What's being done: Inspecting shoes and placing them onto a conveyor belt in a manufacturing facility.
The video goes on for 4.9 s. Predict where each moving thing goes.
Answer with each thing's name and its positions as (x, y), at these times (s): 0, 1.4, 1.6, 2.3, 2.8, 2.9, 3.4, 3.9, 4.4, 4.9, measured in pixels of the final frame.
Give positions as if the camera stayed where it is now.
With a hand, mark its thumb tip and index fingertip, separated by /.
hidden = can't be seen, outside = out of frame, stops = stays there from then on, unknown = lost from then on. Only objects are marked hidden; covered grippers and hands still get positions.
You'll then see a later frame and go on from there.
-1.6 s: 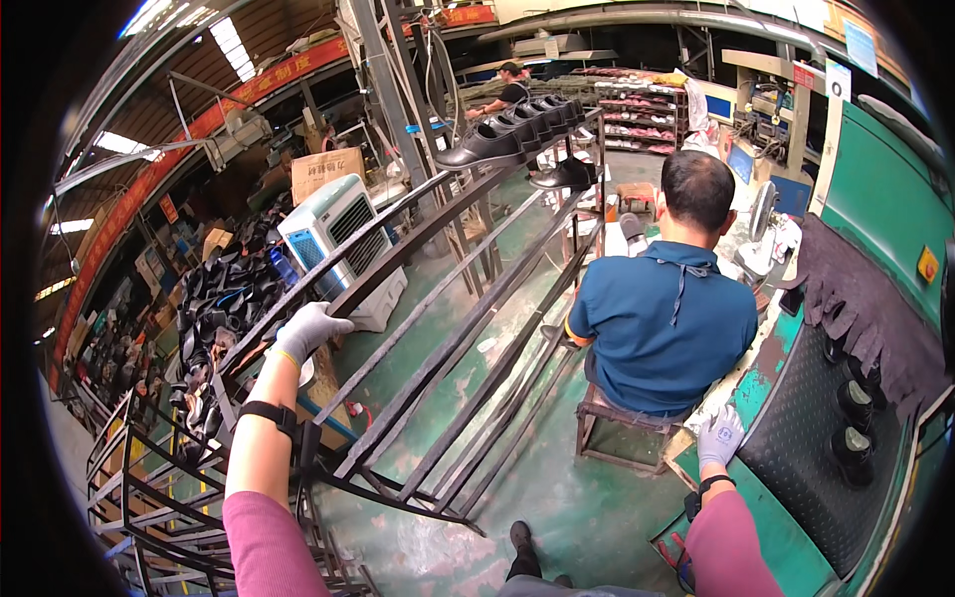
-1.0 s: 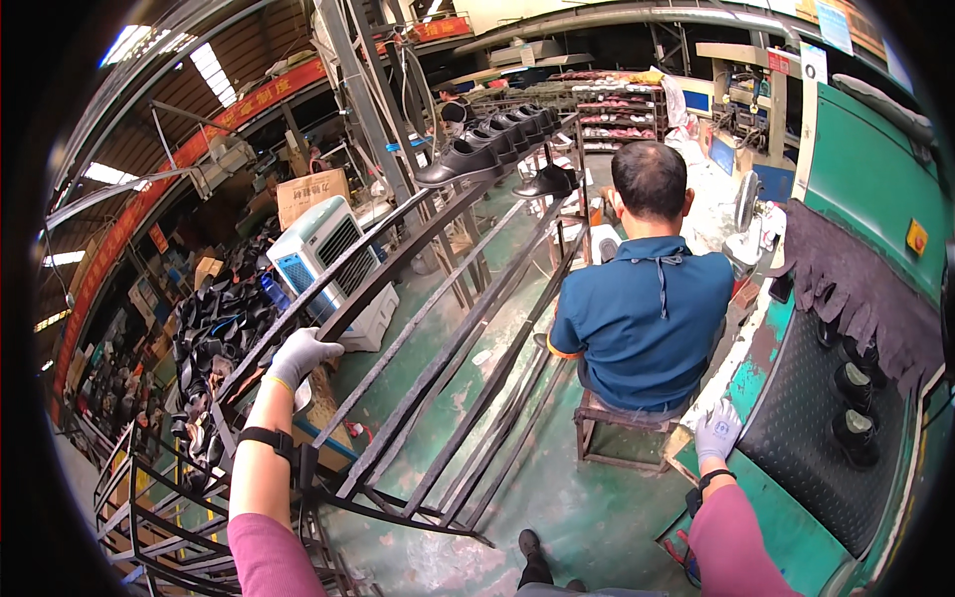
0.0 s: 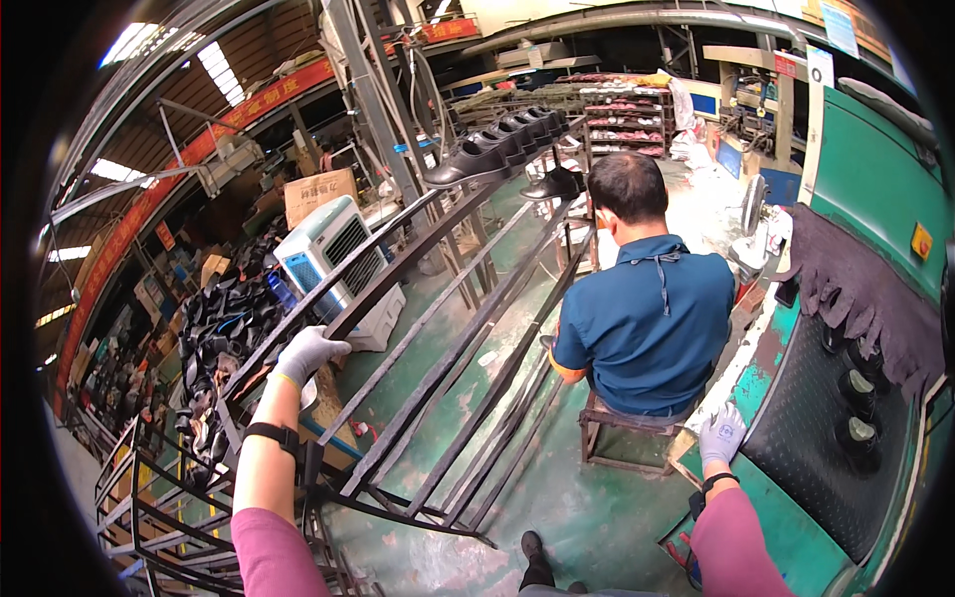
left hand: (344, 351)/(333, 347) (345, 350)/(333, 345) (348, 350)/(336, 345) (346, 349)/(335, 342) (343, 350)/(333, 343) (343, 351)/(333, 344) (344, 350)/(335, 344) (344, 351)/(337, 344) (325, 342)/(325, 342) (319, 339)/(321, 336)

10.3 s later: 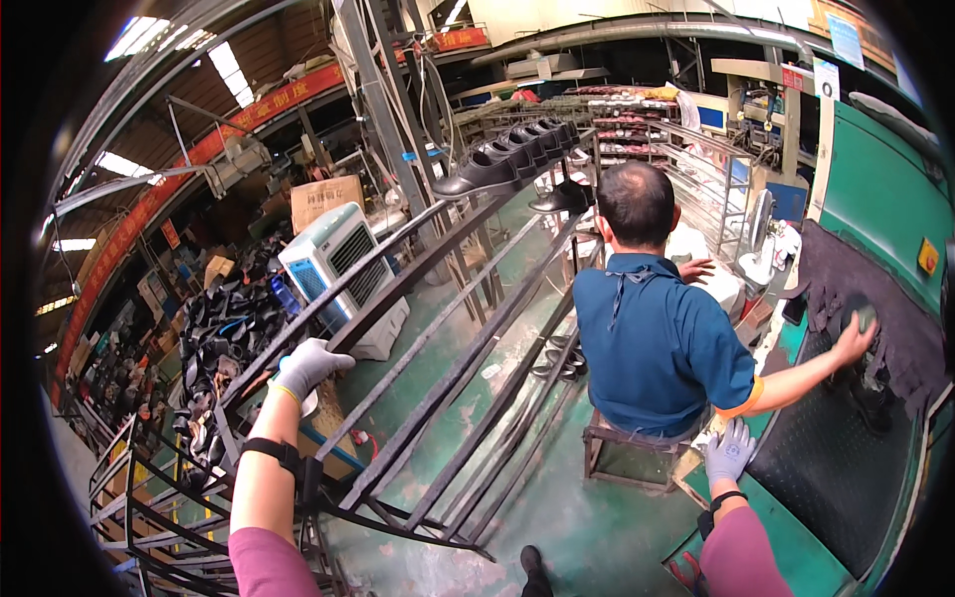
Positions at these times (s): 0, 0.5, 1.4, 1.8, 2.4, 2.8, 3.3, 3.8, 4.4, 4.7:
left hand: (351, 364)/(336, 361) (353, 367)/(336, 364) (338, 347)/(334, 352) (340, 358)/(336, 357) stops

